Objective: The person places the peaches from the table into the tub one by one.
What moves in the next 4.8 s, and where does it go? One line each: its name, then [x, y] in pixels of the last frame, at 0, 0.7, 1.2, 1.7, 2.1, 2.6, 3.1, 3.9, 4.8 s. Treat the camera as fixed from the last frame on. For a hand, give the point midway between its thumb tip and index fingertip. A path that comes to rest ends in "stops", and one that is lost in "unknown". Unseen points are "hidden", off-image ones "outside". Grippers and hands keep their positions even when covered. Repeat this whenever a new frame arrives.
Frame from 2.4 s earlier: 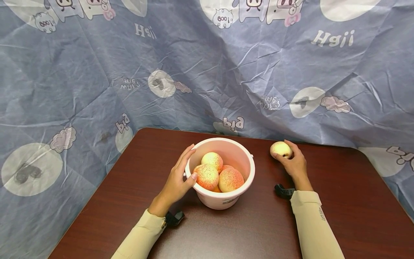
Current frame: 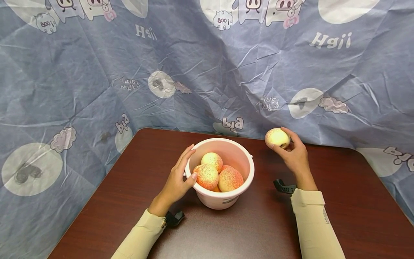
pale yellow peach: [277, 139] [276, 135] [275, 135] [274, 134] [273, 134] [269, 134] [261, 136] [251, 141] [238, 147]
right hand: [282, 136] [281, 134] [280, 134] [280, 134] [278, 134] [275, 135] [266, 137] [255, 143] [241, 150]

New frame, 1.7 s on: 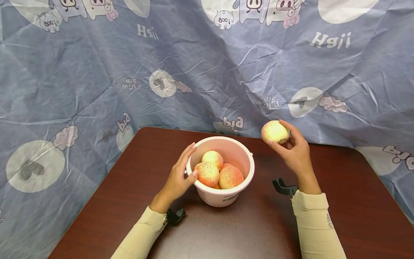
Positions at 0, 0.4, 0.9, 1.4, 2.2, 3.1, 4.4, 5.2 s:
pale yellow peach: [274, 132] [273, 132] [269, 132] [262, 134] [251, 139] [238, 145] [230, 154] [231, 154]
right hand: [280, 132] [278, 132] [275, 133] [267, 136] [255, 141] [241, 148] stops

